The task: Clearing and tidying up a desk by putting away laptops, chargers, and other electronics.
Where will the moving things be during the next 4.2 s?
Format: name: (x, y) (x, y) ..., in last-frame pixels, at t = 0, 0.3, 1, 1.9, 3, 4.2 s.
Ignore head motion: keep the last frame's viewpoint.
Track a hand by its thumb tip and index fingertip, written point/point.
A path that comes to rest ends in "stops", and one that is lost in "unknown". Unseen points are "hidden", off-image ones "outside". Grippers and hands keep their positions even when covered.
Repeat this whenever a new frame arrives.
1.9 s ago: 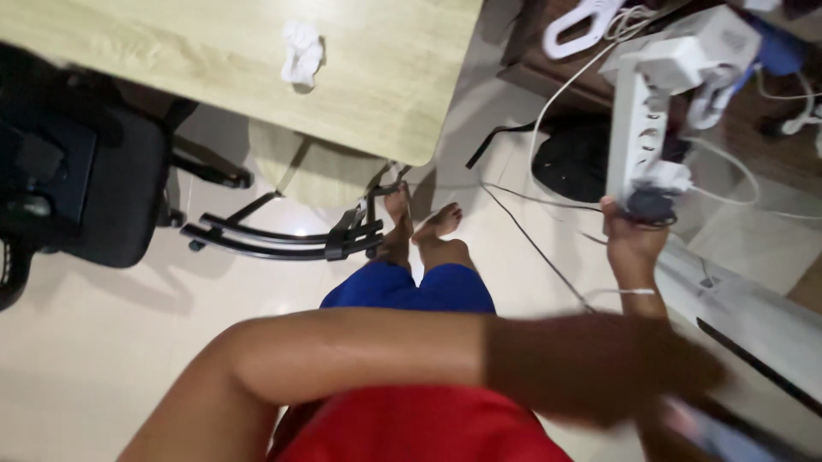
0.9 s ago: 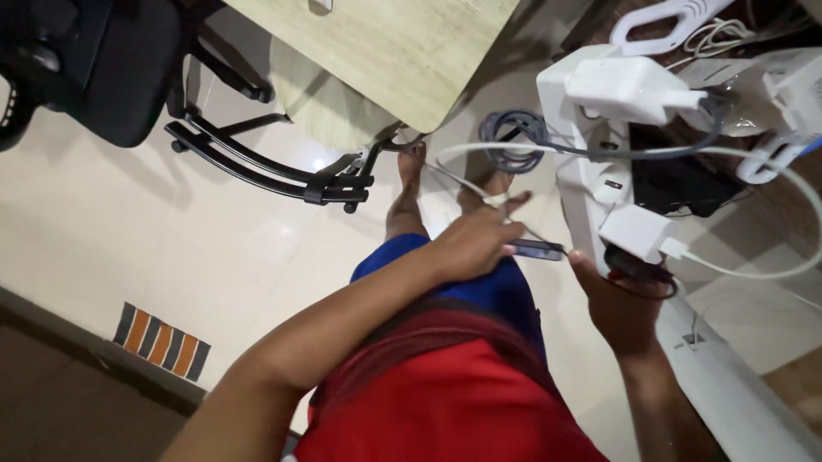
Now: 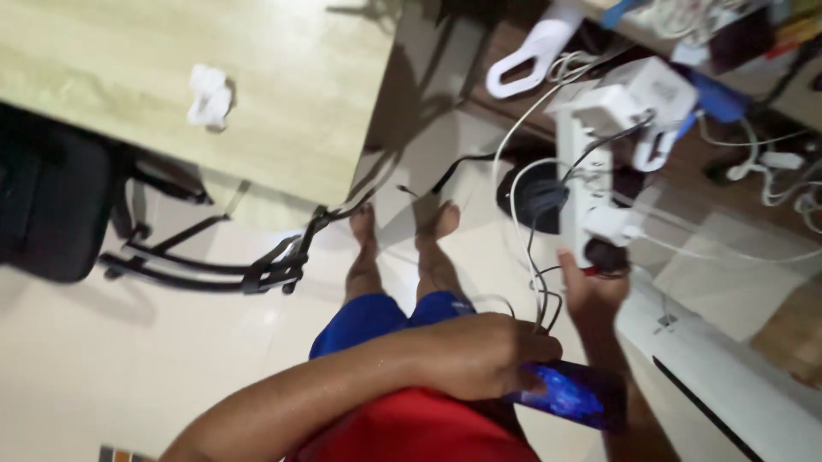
white power strip with plugs: (588, 180) (531, 139) (499, 49) (527, 51) (528, 62) (528, 62)
smartphone in dark case: (569, 394) (495, 271) (473, 149) (504, 94) (631, 184) (692, 165)
white and dark charging cables: (529, 244) (469, 154) (446, 87) (473, 60) (637, 52) (577, 79)
left hand: (534, 394)/(536, 371) (477, 283)/(483, 262) (463, 158)/(455, 157) (494, 100)/(496, 101) outside (602, 119)/(616, 77)
right hand: (563, 252)/(586, 239) (510, 199)/(519, 204) (465, 95)/(483, 101) (523, 86)/(529, 86) (605, 215)/(598, 210) (674, 180)/(671, 186)

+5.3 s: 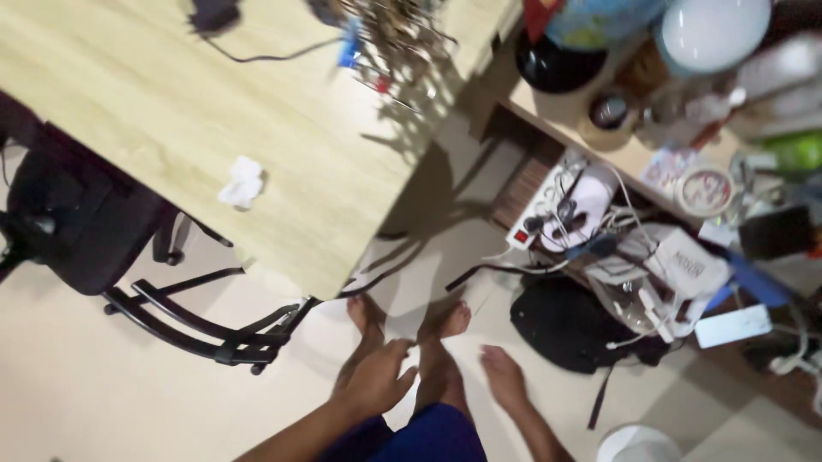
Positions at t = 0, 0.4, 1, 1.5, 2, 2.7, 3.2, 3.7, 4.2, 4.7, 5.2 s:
crumpled white tissue: (242, 182) (242, 182) (242, 182) (250, 181) (259, 210) (268, 209) hidden hidden hidden hidden hidden
wire rack with cutlery and scissors: (392, 45) (392, 45) (392, 45) (418, 25) (419, 30) (423, 123) (449, 112) (427, 137) (326, 225) (203, 315) (207, 328)
black metal chair with round wooden seat: (218, 308) (218, 308) (218, 308) (218, 308) (218, 308) (218, 308) (218, 308) (218, 308) (220, 282) (259, 273) (222, 312)
left hand: (415, 371)/(413, 345) (259, 422)/(263, 404) (193, 256)/(180, 234) (239, 198)/(240, 181) (247, 217)/(247, 208) (256, 211)/(249, 201) (342, 82)/(354, 78) (314, 46)/(322, 62) (152, 316)/(138, 323) (231, 330)/(243, 338) (186, 384)/(201, 399)
right hand: (488, 359)/(487, 349) (366, 161)/(367, 130) outside outside outside (355, 60)/(330, 47) (400, 16)/(366, 27) (357, 75)/(328, 68) (204, 231)/(177, 211) (92, 378)/(64, 345) (151, 353)/(137, 344)

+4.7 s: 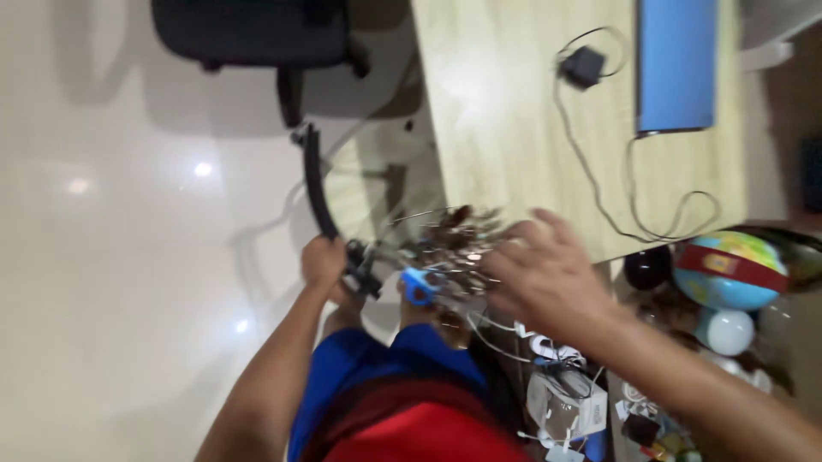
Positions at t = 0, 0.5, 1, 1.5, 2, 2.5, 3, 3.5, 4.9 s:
crumpled white tissue: hidden hidden hidden (232, 327) (306, 290) (481, 243) (570, 238) (583, 235) hidden
wire rack with cutlery and scissors: (447, 261) (364, 235) (347, 228) (346, 224) (344, 223) (353, 221) stops
black metal chair with round wooden seat: (360, 199) (330, 211) stops
left hand: (341, 237)/(334, 247) (287, 253)/(273, 269) (218, 346)/(216, 334) (230, 327)/(231, 312) (301, 294)/(292, 293) (464, 253)/(476, 225) (522, 251)/(516, 238) (495, 263)/(491, 248) outside
right hand: (492, 298)/(487, 260) (385, 249)/(383, 234) (360, 235)/(358, 218) (362, 233)/(358, 220) (373, 223)/(361, 197) (473, 243)/(456, 245) (575, 243)/(571, 228) (560, 226)/(560, 226) outside

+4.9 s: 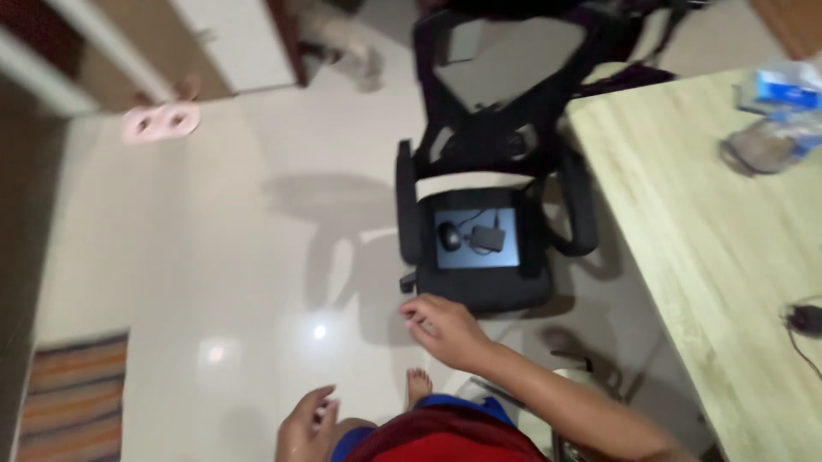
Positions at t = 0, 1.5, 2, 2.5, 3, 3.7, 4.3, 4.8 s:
left hand: (335, 402)/(330, 387) outside outside outside outside outside outside (811, 143)/(806, 150)
right hand: (412, 321)/(408, 308) (420, 102)/(419, 113) outside/(548, 16) outside outside/(673, 5) (807, 34)/(789, 54) outside (759, 297)/(785, 340)

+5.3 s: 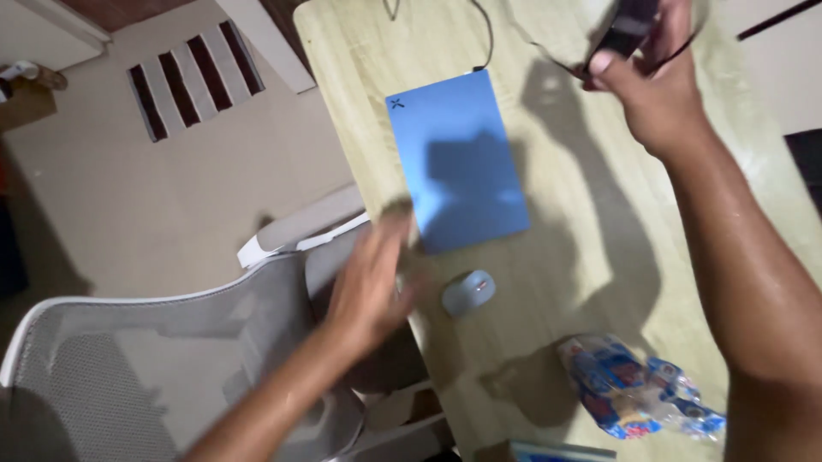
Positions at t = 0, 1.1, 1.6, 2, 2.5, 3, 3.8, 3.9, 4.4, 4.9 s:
blue laptop: (457, 160) (447, 157) (451, 161) (419, 184) (308, 313) (367, 315) (358, 304) stops
black laptop charger with cable: (629, 28) (477, 167) (476, 175) (444, 199) (339, 333) (385, 325) (380, 315) stops
light blue computer mouse: (467, 293) (467, 293) (467, 293) (467, 293) (467, 293) (467, 293) (455, 292) (458, 295) (390, 325) (346, 289)
left hand: (424, 284)/(405, 224) (420, 193)/(402, 196) (422, 188)/(402, 190) (394, 225)/(378, 218) (304, 360)/(292, 361) (345, 337)/(347, 345) (348, 383)/(344, 375) (361, 382)/(353, 367) (377, 350)/(376, 312) (346, 304)/(330, 287)
right hand: (600, 63)/(626, 29) (460, 182)/(501, 166) (494, 149)/(515, 162) (462, 173)/(486, 183) (354, 311)/(380, 299) (393, 312)/(412, 306) (446, 324)/(433, 281) (465, 316)/(449, 277) (386, 348)/(386, 308) (575, 387)/(610, 352)

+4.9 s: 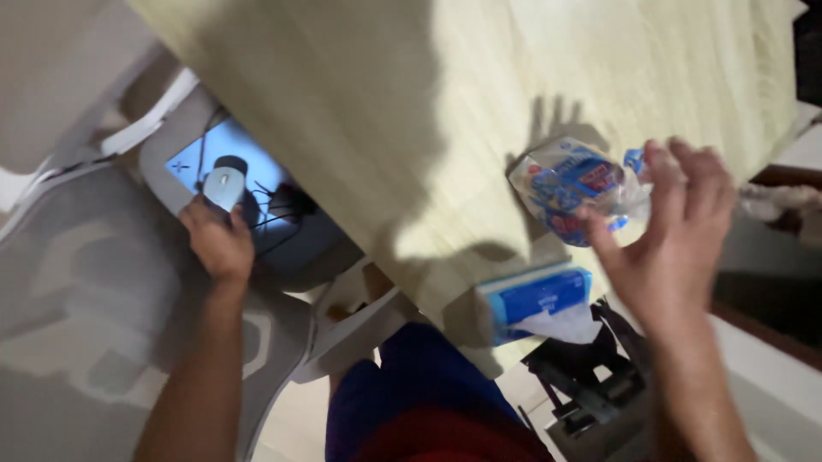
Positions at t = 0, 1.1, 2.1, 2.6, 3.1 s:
light blue computer mouse: (224, 186) (254, 192) stops
blue printed plastic bread bag: (578, 190) outside (613, 413) (543, 328) (521, 306)
blue tissue pack: (537, 304) (557, 330) (564, 324) (550, 309) (550, 309)
left hand: (236, 207)/(198, 191) (524, 379)/(553, 326) (552, 355)/(556, 325) (484, 370)/(475, 338) (487, 403)/(467, 386)
right hand: (576, 220)/(631, 160) outside outside (598, 366)/(599, 358) (561, 366)/(563, 332)

